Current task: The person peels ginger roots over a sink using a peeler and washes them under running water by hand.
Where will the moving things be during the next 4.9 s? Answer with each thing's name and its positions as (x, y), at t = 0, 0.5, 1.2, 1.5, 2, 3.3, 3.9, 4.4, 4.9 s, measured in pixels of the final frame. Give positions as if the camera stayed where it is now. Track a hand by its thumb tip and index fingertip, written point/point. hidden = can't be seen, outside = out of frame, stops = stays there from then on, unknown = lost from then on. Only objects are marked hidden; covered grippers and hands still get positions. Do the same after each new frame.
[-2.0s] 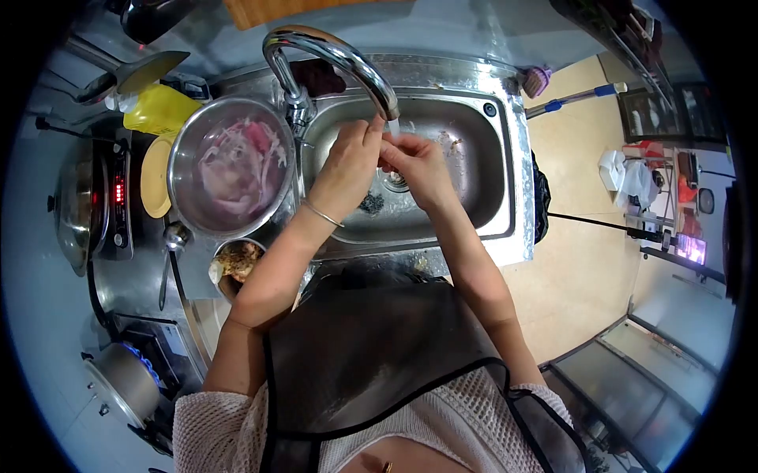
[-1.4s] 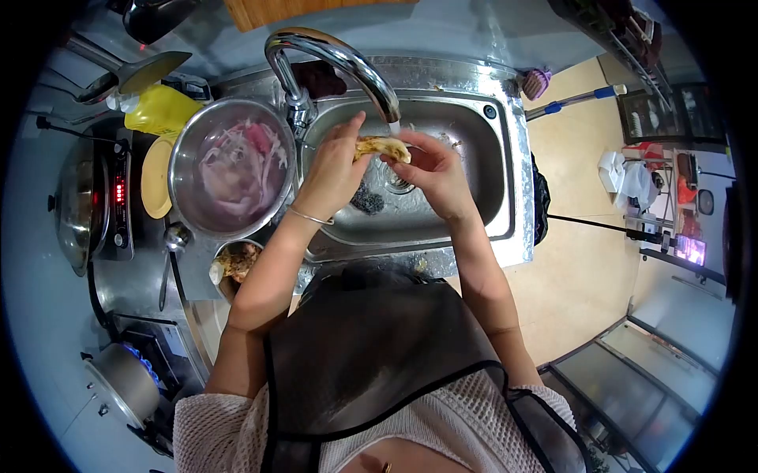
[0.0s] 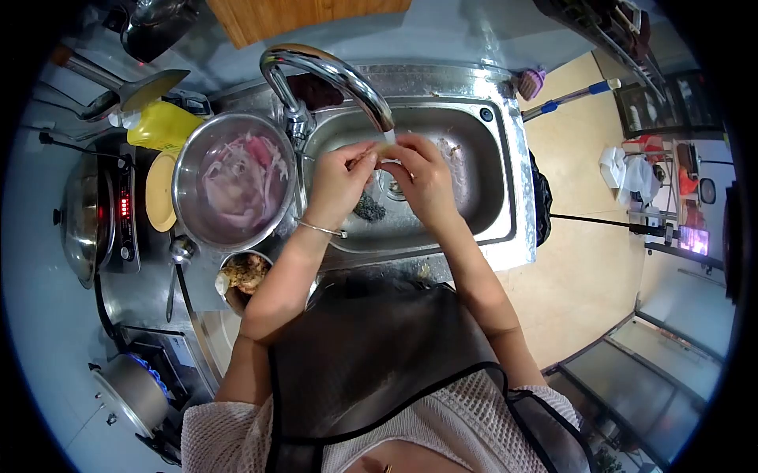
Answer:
yellow-brown ginger root: (373, 151) (371, 159) (374, 164) (373, 160) (376, 167) (384, 156) (378, 155) (370, 159) (375, 149)
left hand: (376, 155)/(380, 146) (367, 154)/(374, 146) (378, 156)/(387, 153) (373, 152)/(380, 145) (377, 150)/(389, 150) (380, 153)/(387, 154) (377, 163)/(380, 158) (381, 169)/(383, 160) (368, 158)/(366, 129)
right hand: (389, 164)/(392, 152) (406, 173)/(412, 160) (393, 167)/(394, 157) (401, 167)/(406, 153) (405, 157)/(396, 149) (395, 156)/(388, 148) (400, 157)/(392, 142) (392, 156)/(389, 147) (382, 158)/(379, 144)

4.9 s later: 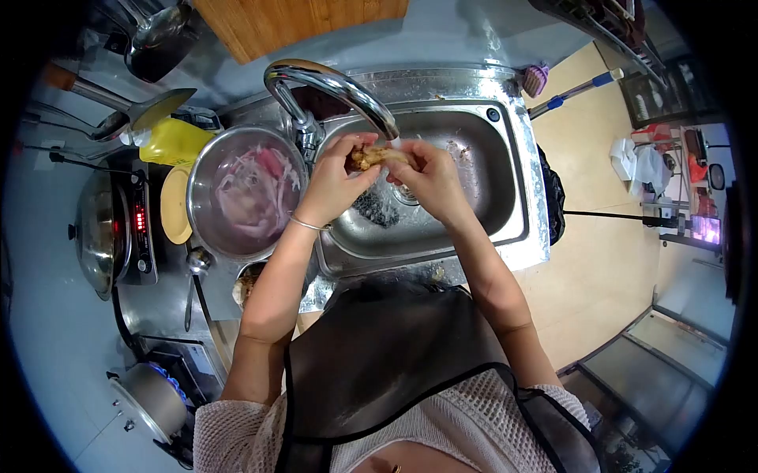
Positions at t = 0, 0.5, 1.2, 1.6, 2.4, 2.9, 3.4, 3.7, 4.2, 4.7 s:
yellow-brown ginger root: (383, 157) (392, 167) (383, 161) (378, 176) (381, 166) (383, 156) (378, 169) (390, 166) (392, 176) (395, 171)
left hand: (376, 167)/(373, 138) (378, 140)/(377, 139) (387, 178)/(399, 159) (382, 185)/(386, 168) (384, 168)/(384, 191) (385, 171)/(378, 184) (389, 189)/(377, 181) (399, 184)/(387, 190) (390, 155)/(390, 167) (405, 176)/(396, 176)
right hand: (389, 165)/(386, 152) (391, 172)/(395, 154) (359, 169)/(376, 130) (375, 141)/(372, 146) (388, 147)/(381, 156) (383, 147)/(380, 154) (384, 147)/(386, 153) (392, 137)/(389, 158) (405, 144)/(401, 157) (402, 142)/(407, 150)

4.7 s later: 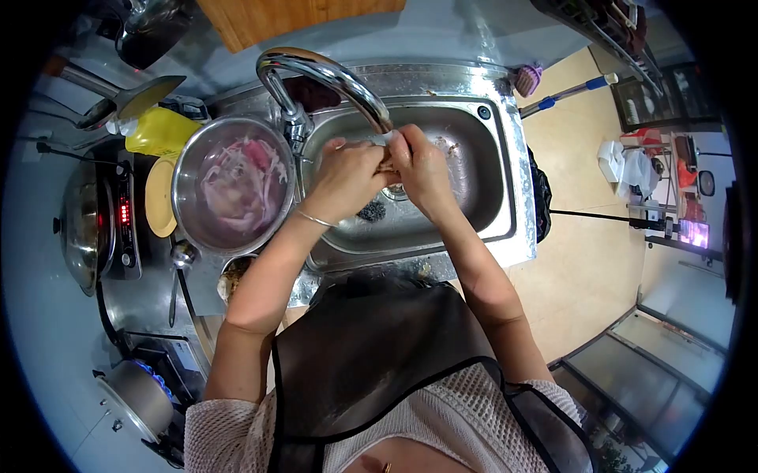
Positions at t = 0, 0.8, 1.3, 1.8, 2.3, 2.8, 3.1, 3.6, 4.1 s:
yellow-brown ginger root: (386, 166) (377, 151) (373, 175) (372, 177) (368, 181) (379, 154) stops
left hand: (396, 171)/(387, 171) (358, 126)/(382, 157) (365, 131)/(384, 161) (369, 133)/(386, 161) (356, 130)/(367, 184) (359, 127)/(390, 163) (365, 128)/(379, 165) (367, 129)/(376, 160) (374, 143)/(383, 138)
right hand: (395, 137)/(399, 144) (352, 157)/(371, 130) (375, 140)/(377, 137) (375, 132)/(377, 136) (372, 142)/(373, 154) (379, 162)/(384, 146) (391, 154)/(383, 143) (388, 157)/(383, 142) (392, 151)/(383, 142)

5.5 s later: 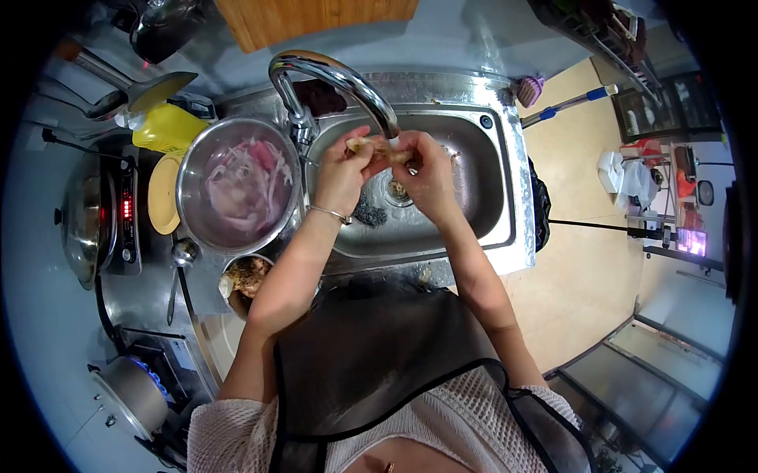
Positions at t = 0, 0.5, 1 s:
yellow-brown ginger root: (379, 151) (398, 162) (382, 178)
left hand: (375, 142)/(373, 130) (356, 139)/(363, 136) (391, 188)/(392, 180)
right hand: (394, 162)/(400, 145) (410, 176)/(418, 161) (402, 190)/(400, 185)

